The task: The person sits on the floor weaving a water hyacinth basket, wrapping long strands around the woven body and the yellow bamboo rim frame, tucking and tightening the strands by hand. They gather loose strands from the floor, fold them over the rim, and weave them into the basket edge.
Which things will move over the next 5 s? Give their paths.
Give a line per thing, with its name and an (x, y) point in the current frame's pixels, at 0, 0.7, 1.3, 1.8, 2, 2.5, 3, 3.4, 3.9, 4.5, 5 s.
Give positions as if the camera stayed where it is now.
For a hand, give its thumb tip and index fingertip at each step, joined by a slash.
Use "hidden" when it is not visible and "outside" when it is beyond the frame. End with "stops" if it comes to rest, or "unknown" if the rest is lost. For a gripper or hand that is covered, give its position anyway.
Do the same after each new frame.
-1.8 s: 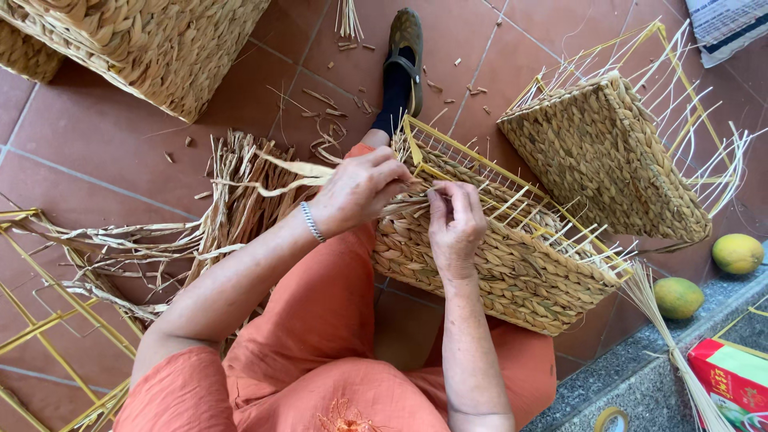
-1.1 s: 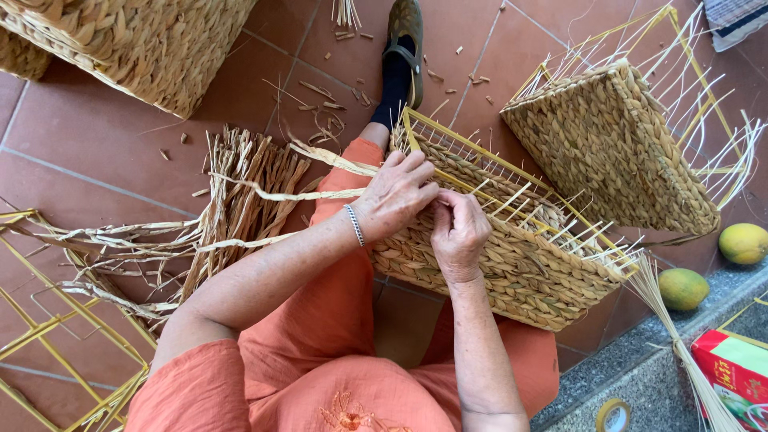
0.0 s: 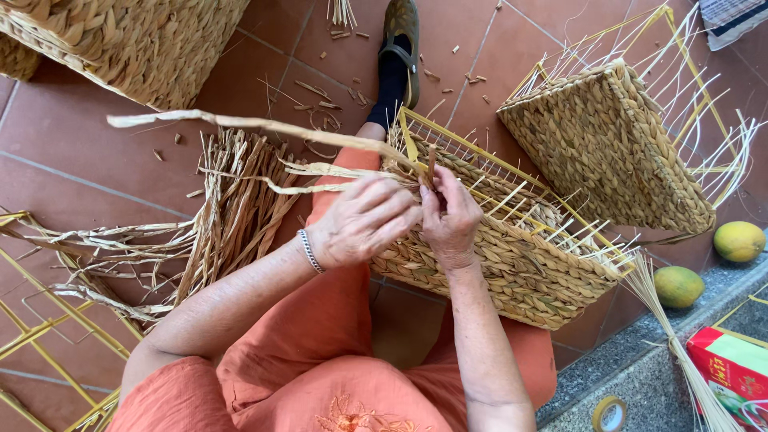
long water hyacinth weaving strands: (318, 162) (316, 145) (305, 170) (402, 202) (405, 181) (372, 179) (347, 177) (340, 180) (350, 181) (356, 180) (357, 178)
left hand: (400, 228)/(423, 207) (412, 171)/(416, 169) (418, 165)/(424, 158) (399, 182)/(401, 176) (372, 154)/(374, 158) (367, 143)/(374, 146) (304, 120)/(313, 146) (224, 124)/(235, 129) (246, 175)/(249, 171) (218, 206)/(216, 204) (219, 188)/(214, 188)
right hand: (425, 182)/(434, 167) (416, 184)/(427, 168) (390, 184)/(408, 184) (463, 240)/(465, 228) (445, 222)/(446, 210) (423, 194)/(427, 187) (419, 187)/(422, 178) (441, 175)/(441, 169) (461, 186)/(455, 179) (469, 193)/(477, 189) (462, 197)/(469, 192)

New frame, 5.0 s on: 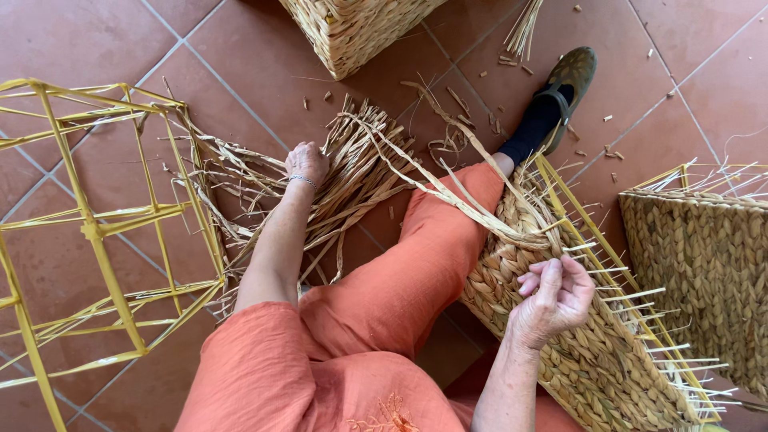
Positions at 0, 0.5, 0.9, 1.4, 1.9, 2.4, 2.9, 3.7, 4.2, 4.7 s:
long water hyacinth weaving strands: (462, 198) (458, 197) (460, 199) (459, 195) (459, 195) (459, 195) (459, 195) (447, 210) (457, 219) (457, 223)
single dried water hyacinth strand: hidden hidden (301, 151) (294, 115) (320, 126) (368, 160) (378, 177) (407, 167) (400, 173) (411, 165)
left hand: (327, 148)/(322, 146) (323, 147)/(315, 138) (304, 149)/(297, 145) (301, 140)/(296, 133) (314, 143)/(312, 135) (312, 164)/(319, 152) (418, 230)/(440, 206) (511, 205)/(505, 202) (522, 214)/(515, 214) (508, 223)/(515, 219)
right hand: (556, 262)/(565, 260) (541, 258)/(548, 257) (530, 256)/(539, 255) (425, 238)/(427, 228) (383, 222)/(384, 210) (420, 170)/(416, 171) (441, 236)/(447, 232) (524, 235)/(528, 228) (523, 238)/(527, 229) (525, 231)/(529, 223)

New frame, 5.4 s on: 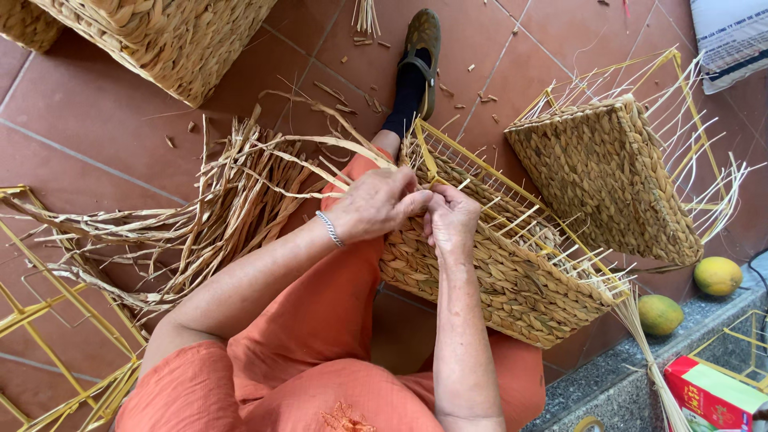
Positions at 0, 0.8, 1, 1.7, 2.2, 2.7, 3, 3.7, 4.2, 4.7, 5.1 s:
woven basket with yellow rim frame: (502, 246) (501, 245) (498, 247) (506, 239) (456, 280) (458, 273) (465, 286) (447, 265) (459, 281) (468, 291) (458, 280)
long water hyacinth weaving strands: (330, 168) (329, 135) (388, 166) (496, 186) (416, 265) (438, 285) (430, 274) (427, 242) (426, 289) (426, 319) (429, 313)
left hand: (424, 196)/(409, 189) (413, 181)/(410, 173) (390, 146)/(397, 125) (411, 197)/(408, 148) (347, 273)/(345, 230) (471, 368)/(495, 360) (493, 360)/(533, 350) (483, 297)/(515, 279) (503, 355)/(511, 358) (482, 308)/(508, 310) (463, 298)/(463, 288)
right hand: (426, 191)/(424, 185) (418, 187)/(416, 185) (419, 178)/(420, 181) (650, 296)/(648, 290) (542, 338)/(550, 328) (542, 331)/(554, 320) (537, 327)/(545, 320) (531, 324)/(540, 315) (531, 336)/(542, 329) (528, 335)/(531, 335) (531, 327)/(532, 326)

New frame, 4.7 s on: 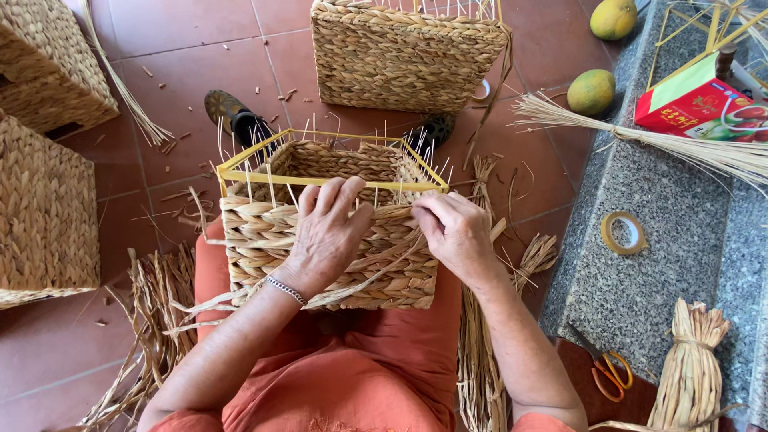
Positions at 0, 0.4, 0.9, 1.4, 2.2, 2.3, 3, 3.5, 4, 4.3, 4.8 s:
long water hyacinth weaving strands: (336, 270) (349, 265) (305, 248) (269, 217) (300, 210) (295, 200) (275, 260) (317, 233) (298, 239) (300, 236) (361, 197)
left hand: (361, 224)/(367, 206) (355, 231)/(345, 225) (375, 266)/(378, 237) (340, 215)/(352, 185) (398, 261)/(412, 235) (393, 241)/(406, 209) (356, 250)/(366, 236) (274, 235)/(277, 219) (324, 268)/(327, 253) (298, 257)/(311, 213) (358, 213)/(364, 189)
right hand: (417, 208)/(418, 206) (424, 201)/(425, 200) (419, 202)/(415, 197) (418, 212)/(418, 198) (411, 206)/(410, 196) (410, 208)/(408, 202) (415, 204)/(418, 204) (408, 194)/(412, 200) (413, 224)/(401, 212) (395, 228)/(390, 214) (397, 244)/(397, 226)

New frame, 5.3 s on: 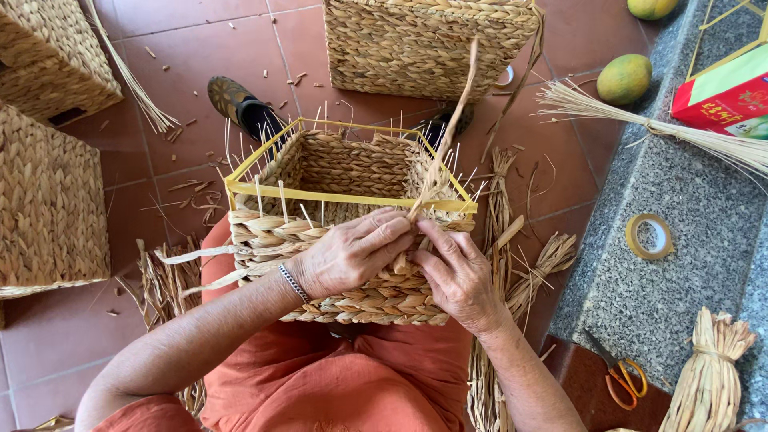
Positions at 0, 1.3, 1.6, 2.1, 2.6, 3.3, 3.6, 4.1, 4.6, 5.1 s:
long water hyacinth weaving strands: (402, 228) (359, 270) (343, 278) (337, 273) (334, 276) (338, 262) (341, 256) (333, 245) (346, 258) (358, 238)
left hand: (391, 262)/(410, 230) (409, 236)/(416, 232) (386, 206)/(379, 197) (279, 101)/(260, 78) (383, 226)/(383, 229) (347, 239)/(348, 227) (343, 207)/(354, 191) (383, 239)/(383, 234) (387, 379)/(404, 346) (377, 286)/(377, 232)
right hand: (422, 260)/(416, 249) (424, 281)/(433, 274) (414, 255)/(429, 242) (416, 257)/(410, 240) (492, 249)/(500, 237) (486, 253)/(486, 244) (488, 255)/(488, 245) (464, 262)/(462, 253) (382, 264)/(396, 254) (468, 233)/(476, 226)

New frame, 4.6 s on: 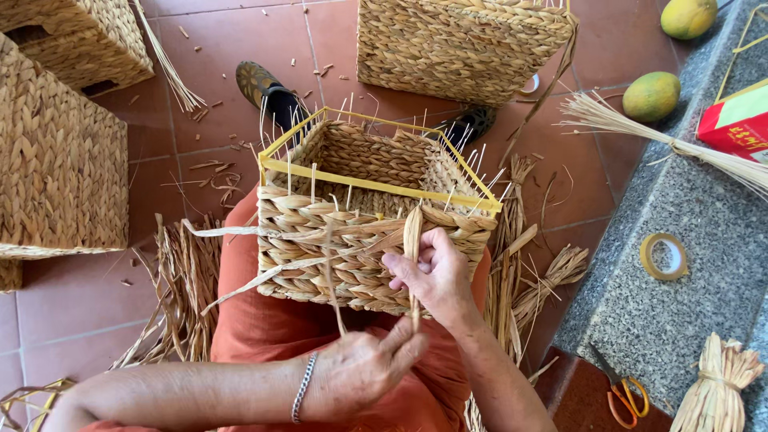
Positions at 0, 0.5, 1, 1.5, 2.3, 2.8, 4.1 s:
woven basket with yellow rim frame: (374, 218) (378, 218) (375, 218) (372, 220) (361, 223) (355, 221) (361, 219)
long water hyacinth weaving strands: (360, 250) (375, 230) (408, 210) (400, 213) (411, 234) (421, 249) (427, 255)
left hand: (391, 372)/(411, 341) (390, 279)/(395, 225) (393, 208)/(402, 198) (375, 193)/(387, 173) (400, 225)/(431, 215) (430, 212)/(452, 198) (442, 199)/(451, 145)
right hand: (395, 258)/(409, 251) (484, 235)/(492, 229) (483, 235)/(493, 240) (481, 238)/(492, 245) (447, 282)/(459, 293) (442, 284)/(456, 283) (452, 231)/(451, 220)

